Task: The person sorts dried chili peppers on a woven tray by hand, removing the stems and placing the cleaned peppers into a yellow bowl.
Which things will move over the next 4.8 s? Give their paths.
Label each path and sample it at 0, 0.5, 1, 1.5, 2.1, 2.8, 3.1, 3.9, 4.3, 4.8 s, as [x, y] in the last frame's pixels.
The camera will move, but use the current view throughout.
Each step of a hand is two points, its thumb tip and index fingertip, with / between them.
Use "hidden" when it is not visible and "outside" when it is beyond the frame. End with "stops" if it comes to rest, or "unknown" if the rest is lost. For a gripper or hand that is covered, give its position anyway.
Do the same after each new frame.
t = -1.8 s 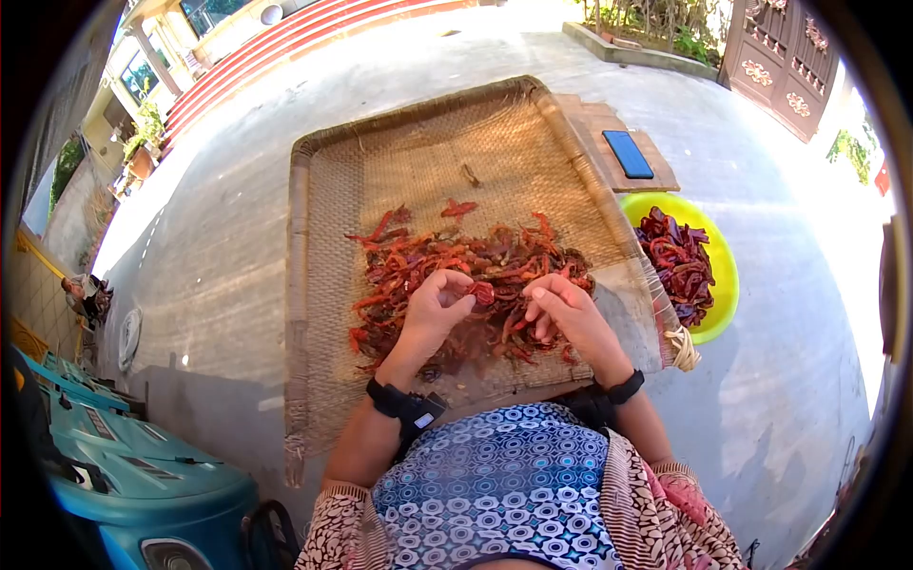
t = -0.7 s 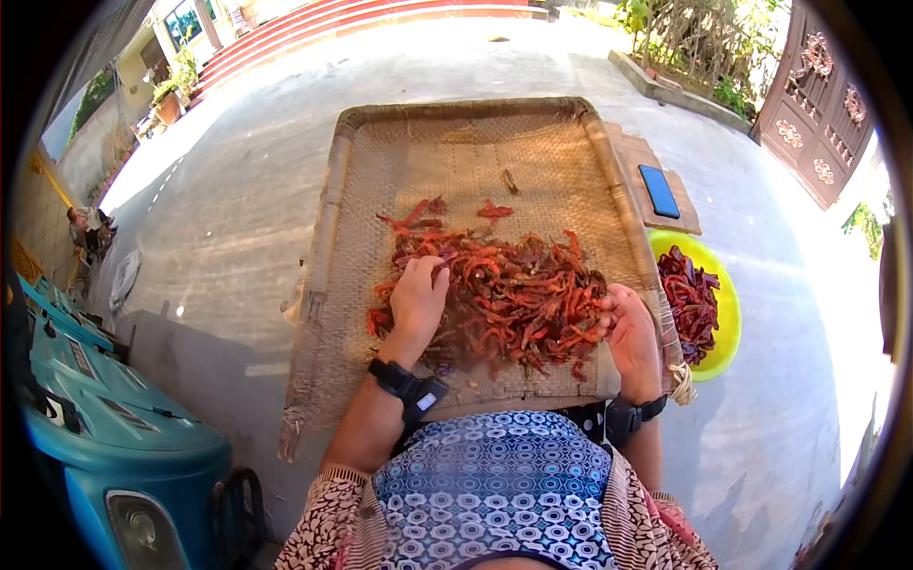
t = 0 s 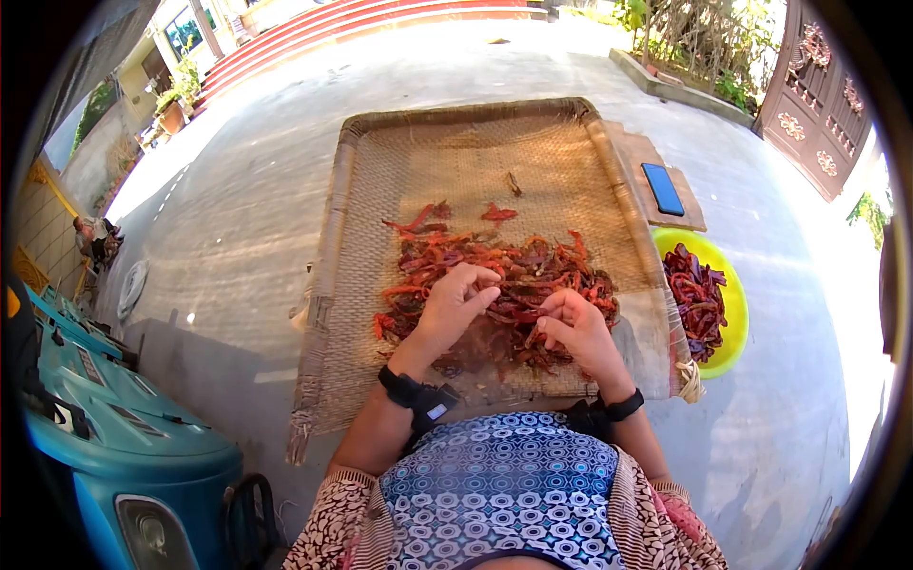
purplish dried chili: hidden hidden hidden hidden [432, 269] [502, 302] [515, 304] [512, 309] [510, 316] hidden
left hand: [492, 289]/[490, 282] [423, 268]/[409, 258] [426, 267]/[420, 267] [430, 273]/[421, 274] [433, 276]/[430, 263] [483, 295]/[486, 289] [488, 295]/[491, 289] [497, 305]/[502, 301] [493, 303]/[504, 303] [471, 283]/[470, 269]
right hand: [545, 317]/[547, 310] [678, 287]/[670, 281] [634, 293]/[629, 285] [622, 298]/[617, 291] [609, 297]/[604, 291] [504, 324]/[499, 322] [522, 323]/[513, 326] [542, 310]/[535, 312] [535, 324]/[532, 322] [666, 278]/[658, 271]

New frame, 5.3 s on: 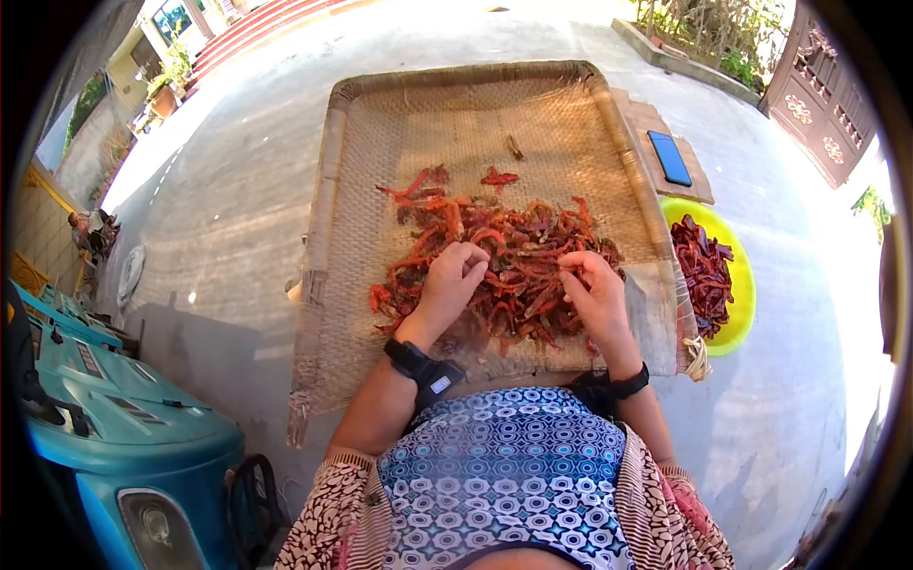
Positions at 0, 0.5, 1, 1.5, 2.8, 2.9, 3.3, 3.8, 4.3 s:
dark red dried chili: hidden [514, 280] [513, 278] [661, 225] hidden hidden hidden hidden hidden
wide maroon dried chili: hidden hidden hidden hidden [528, 292] [550, 278] hidden hidden hidden
left hand: [489, 269]/[486, 261] [501, 282]/[495, 269] [503, 276]/[507, 275] [504, 271]/[513, 266] [519, 306]/[525, 299] [519, 297]/[529, 287] stops
right hand: [564, 276]/[563, 266] [533, 278]/[530, 268] [525, 280]/[525, 272] [676, 242]/[668, 234] [548, 284]/[546, 284] [579, 267]/[575, 268] [612, 264]/[610, 253] [569, 289]/[568, 272] [572, 285]/[574, 271]

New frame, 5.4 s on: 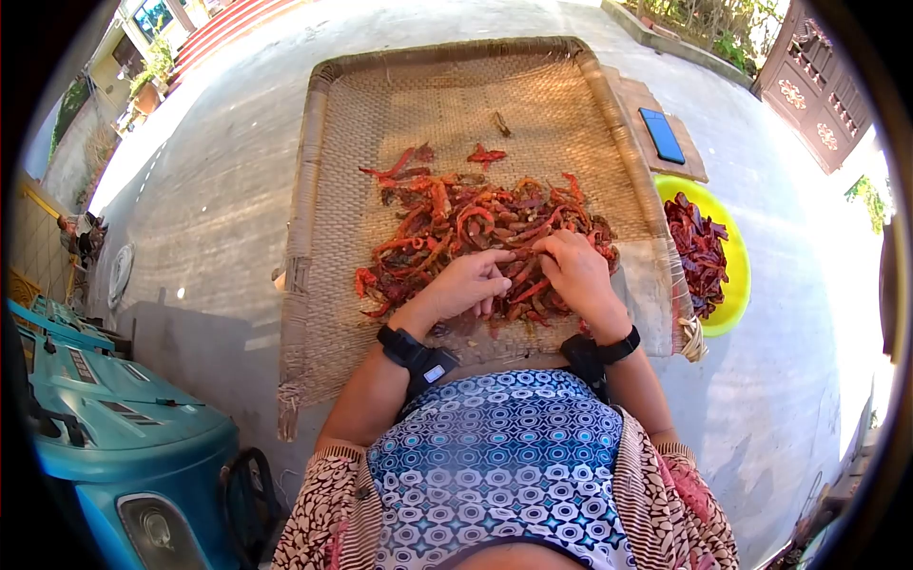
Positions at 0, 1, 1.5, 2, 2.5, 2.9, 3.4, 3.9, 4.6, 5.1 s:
red dried chili: hidden [521, 251] [654, 207] hidden hidden hidden hidden hidden hidden hidden
small red dried chili: hidden hidden hidden hidden [598, 236] [517, 287] hidden hidden hidden hidden
left hand: [509, 283]/[512, 257] [500, 254]/[504, 241] [503, 265]/[508, 257] [504, 268]/[510, 262] [506, 271]/[512, 265] [507, 273]/[511, 265] [508, 273]/[512, 262] [508, 273]/[512, 265] [508, 270]/[512, 261] [495, 257]/[507, 262]
right hand: [548, 262]/[541, 247] [537, 257]/[535, 242] [657, 221]/[655, 209] [591, 248]/[587, 224] [600, 241]/[604, 239] [532, 285]/[535, 289] [675, 217]/[653, 211] [558, 238]/[556, 227] [547, 266]/[548, 254] [532, 270]/[532, 257]

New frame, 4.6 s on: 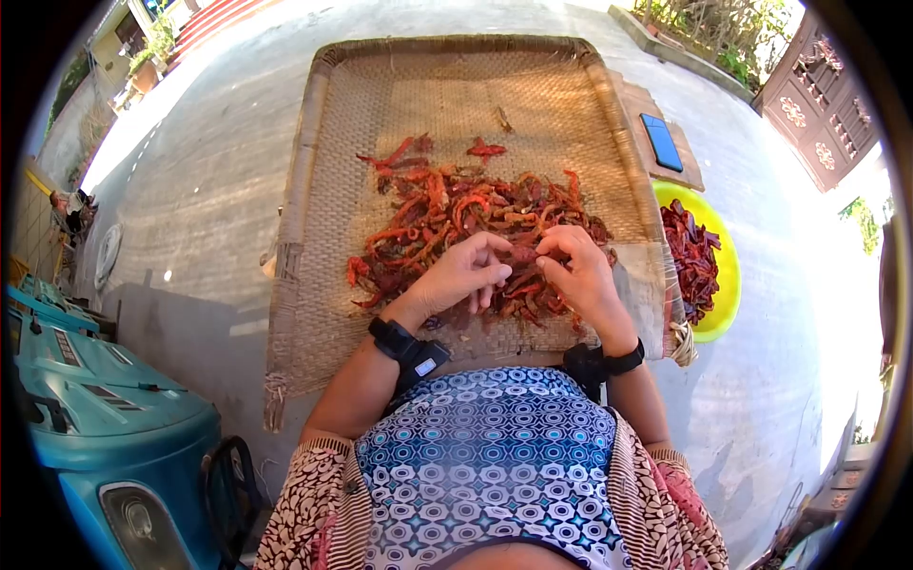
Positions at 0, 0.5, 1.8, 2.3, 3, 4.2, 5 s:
maroon dried chili: hidden hidden hidden [590, 252] [511, 259] hidden hidden
orange-red dried chili: hidden hidden hidden hidden hidden [580, 258] [516, 272]
left hand: [506, 265]/[509, 256] [493, 251]/[505, 257] [485, 238]/[492, 236] [483, 237]/[491, 236] [501, 259]/[499, 257] [506, 267]/[511, 261] [499, 259]/[502, 264]
right hand: [544, 263]/[546, 252] [531, 266]/[531, 253] [577, 278]/[571, 265] [576, 256]/[584, 249] [528, 255]/[528, 255] [570, 264]/[576, 255] [527, 282]/[534, 272]

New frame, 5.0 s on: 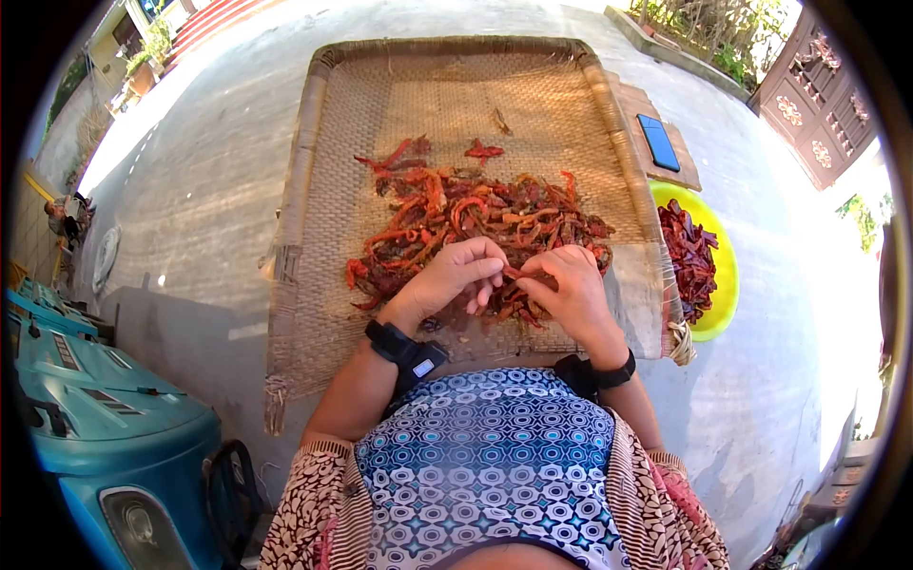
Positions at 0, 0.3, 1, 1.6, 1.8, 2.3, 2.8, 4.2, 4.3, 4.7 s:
orange-red dried chili: [515, 274] [584, 255] hidden hidden hidden hidden hidden hidden hidden hidden
orange-red dried chili: hidden hidden hidden hidden hidden hidden hidden [590, 252] [588, 247] [514, 264]
left hand: [498, 260]/[501, 265] [493, 250]/[501, 246] [497, 256]/[503, 250] [503, 261]/[507, 254] [498, 255]/[499, 257] [493, 249]/[496, 256] [489, 245]/[494, 247] [489, 246]/[494, 244] [492, 247]/[497, 244] [494, 254]/[500, 255]
right hand: [526, 283]/[533, 273] [595, 248]/[598, 244] [559, 282]/[559, 268] [524, 269]/[526, 261] [524, 272]/[526, 262] [518, 280]/[520, 267] [521, 278]/[522, 256] [603, 257]/[605, 244] [594, 255]/[594, 248] [532, 276]/[532, 269]

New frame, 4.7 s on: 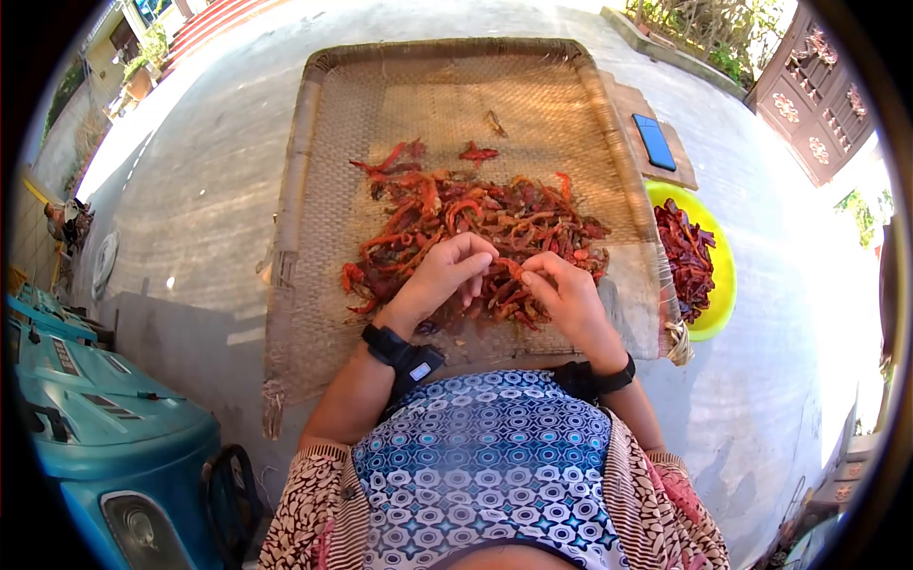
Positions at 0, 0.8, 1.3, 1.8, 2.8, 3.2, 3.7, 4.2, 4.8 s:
slender orange-red dried chili: hidden hidden hidden [541, 252] [508, 257] [611, 215] hidden hidden hidden
left hand: [488, 257]/[494, 258] [439, 233]/[436, 208] [442, 231]/[438, 205] [504, 282]/[515, 275] [485, 252]/[492, 254] [492, 258]/[499, 249] [496, 265]/[503, 256] [504, 286]/[510, 273] [503, 286]/[509, 261]
right hand: [526, 279]/[527, 272] [676, 242]/[663, 233] [598, 248]/[588, 241] [545, 248]/[535, 248] [535, 261]/[525, 253] [630, 229]/[625, 217] [677, 238]/[670, 225] [533, 313]/[529, 287] [551, 270]/[549, 259]

